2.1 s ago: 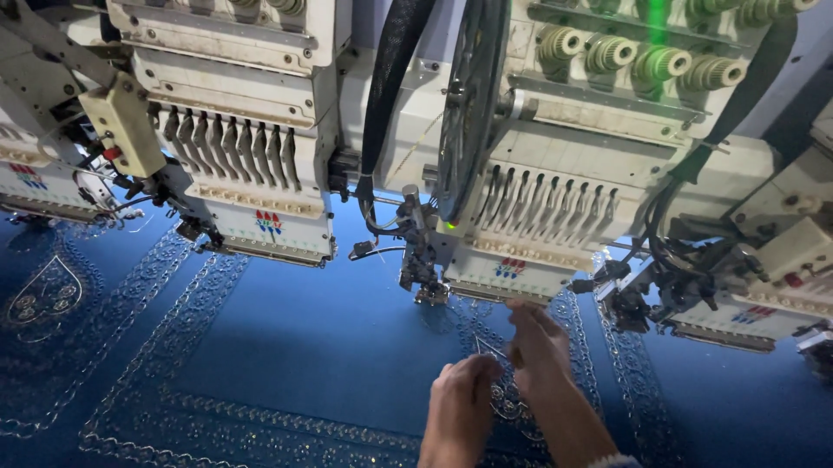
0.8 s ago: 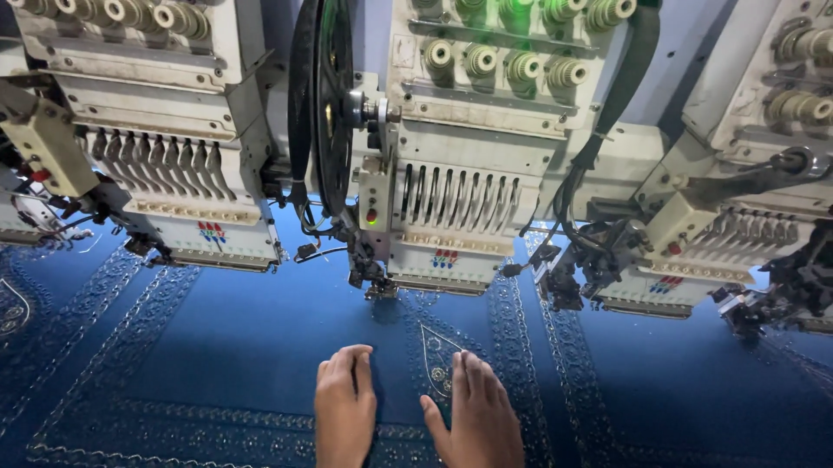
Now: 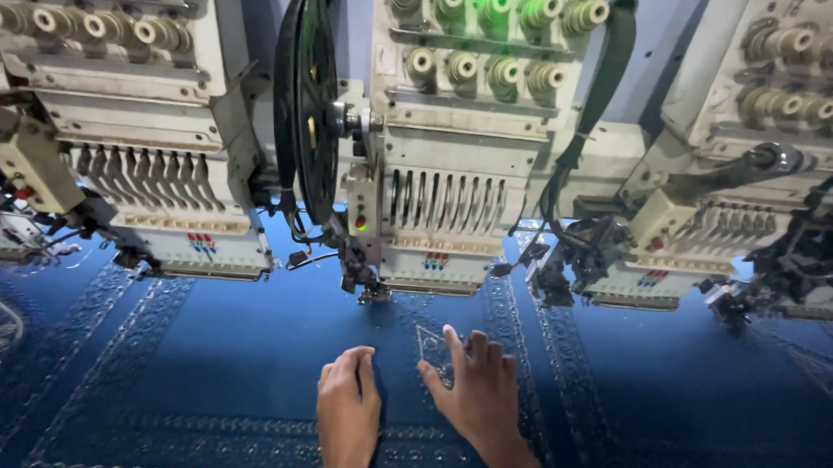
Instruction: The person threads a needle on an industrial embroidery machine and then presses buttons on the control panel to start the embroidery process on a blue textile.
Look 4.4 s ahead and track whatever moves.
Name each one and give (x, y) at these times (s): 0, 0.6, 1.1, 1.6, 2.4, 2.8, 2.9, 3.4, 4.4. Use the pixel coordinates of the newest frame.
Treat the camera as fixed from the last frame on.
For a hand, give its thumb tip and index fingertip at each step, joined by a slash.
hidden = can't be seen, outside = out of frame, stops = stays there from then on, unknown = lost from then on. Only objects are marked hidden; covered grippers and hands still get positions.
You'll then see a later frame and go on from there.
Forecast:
left hand: (366, 356)/(372, 351) (385, 366)/(386, 355) (543, 404)/(540, 407) (618, 434)/(609, 414) (618, 432)/(605, 410) (532, 466)/outside outside outside outside
right hand: (423, 367)/(449, 329) (490, 426)/(520, 377) (649, 457)/(644, 443) (718, 455)/(719, 411) (666, 382)/(676, 356) outside/(630, 439) outside/(658, 464) outside outside

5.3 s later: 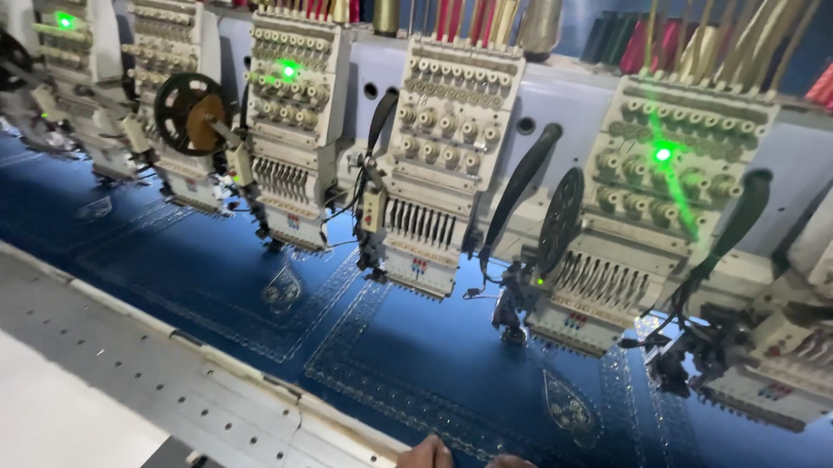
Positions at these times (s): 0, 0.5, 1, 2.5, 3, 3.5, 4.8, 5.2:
left hand: (450, 441)/(448, 456) (473, 319)/(475, 314) (527, 247)/(532, 235) (549, 282)/(555, 282) (535, 282)/(541, 277) (555, 282)/(539, 269) outside outside

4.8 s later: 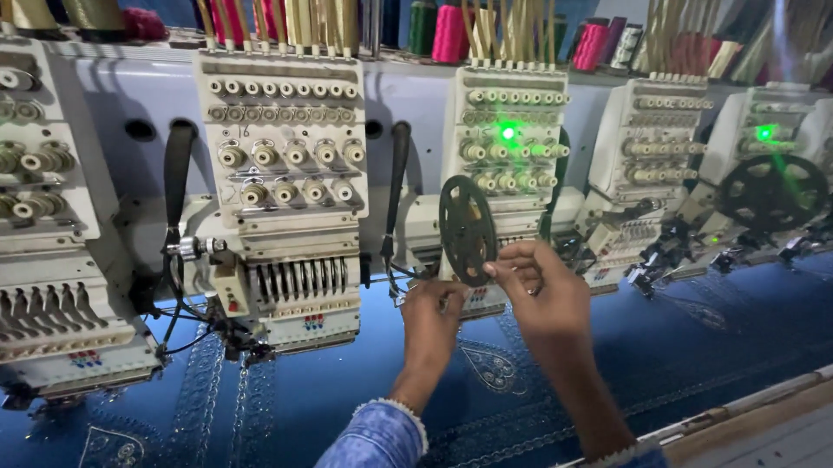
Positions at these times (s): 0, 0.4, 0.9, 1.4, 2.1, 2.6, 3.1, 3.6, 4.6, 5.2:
left hand: (461, 292)/(466, 290) (446, 296)/(453, 295) outside/(349, 455) unknown
right hand: (491, 269)/(500, 260) (484, 276)/(493, 267) outside/(450, 430) unknown

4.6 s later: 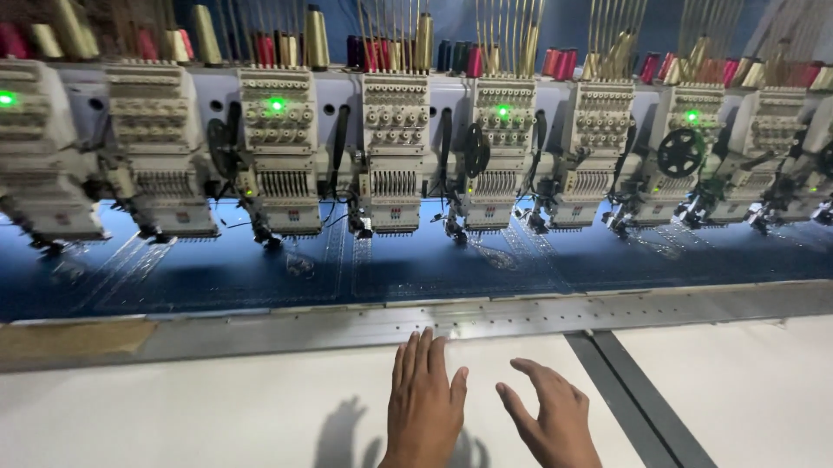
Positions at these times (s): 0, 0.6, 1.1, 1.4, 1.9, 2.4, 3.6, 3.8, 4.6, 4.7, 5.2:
left hand: (463, 369)/(442, 338) (470, 274)/(464, 262) (488, 265)/(482, 257) (488, 252)/(485, 255) (492, 259)/(485, 261) (493, 257)/(484, 259) (393, 304)/(389, 290) (375, 298)/(365, 285) (367, 283)/(366, 283) (369, 281)/(369, 284) (384, 285)/(380, 290)
right hand: (502, 387)/(510, 364) (492, 264)/(502, 266) (504, 248)/(504, 243) (501, 236)/(507, 236) (502, 240)/(503, 242) (500, 236)/(497, 238) (388, 281)/(394, 276) (376, 290)/(384, 276) (385, 274)/(388, 264) (389, 273)/(387, 265) (390, 269)/(384, 263)

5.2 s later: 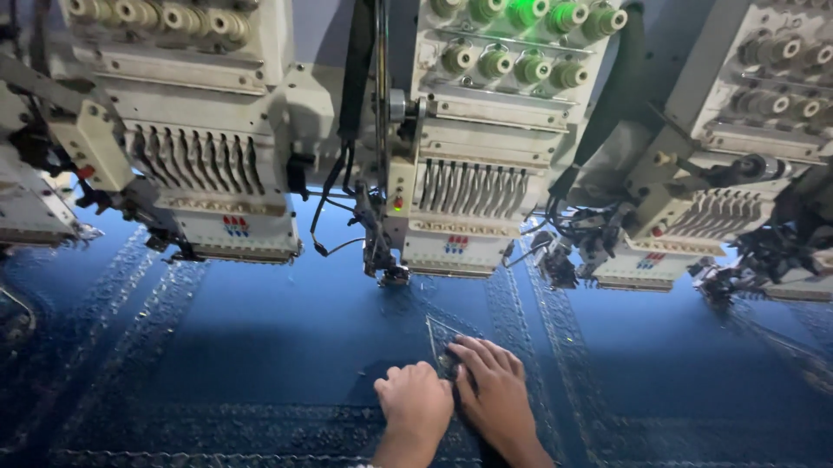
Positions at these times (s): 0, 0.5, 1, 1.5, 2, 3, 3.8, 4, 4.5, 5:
left hand: (443, 382)/(432, 385) (408, 395)/(408, 412) (350, 427)/(342, 438) (227, 446)/(220, 444) (158, 452)/(147, 445) (162, 425)/(167, 437) outside/(16, 395) (20, 404)/(31, 410) (21, 426)/(4, 446) (48, 453)/(65, 460)
right hand: (465, 372)/(453, 350) (458, 404)/(450, 369) (433, 451)/(424, 414) (323, 430)/(330, 415) (225, 382)/(251, 393) (166, 420)/(166, 428) (109, 435)/(132, 400) (117, 450)/(150, 402) outside/(103, 444) outside/(140, 448)

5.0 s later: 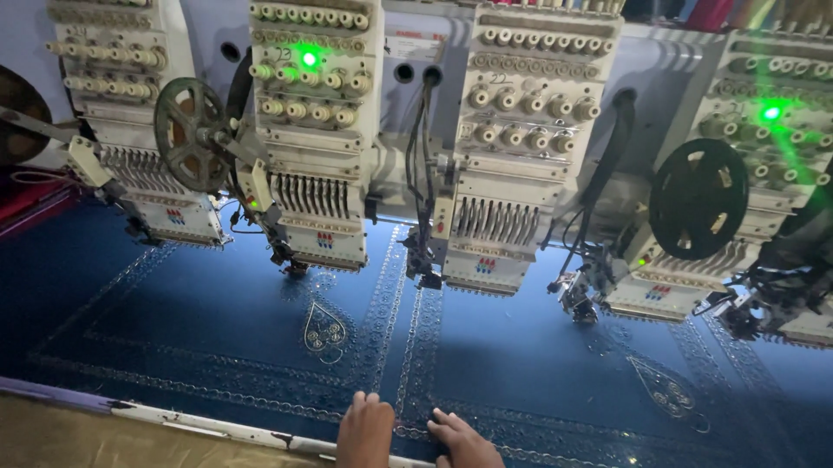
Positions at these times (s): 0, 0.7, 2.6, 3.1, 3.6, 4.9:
left hand: (382, 415)/(387, 423) (401, 407)/(396, 404) unknown

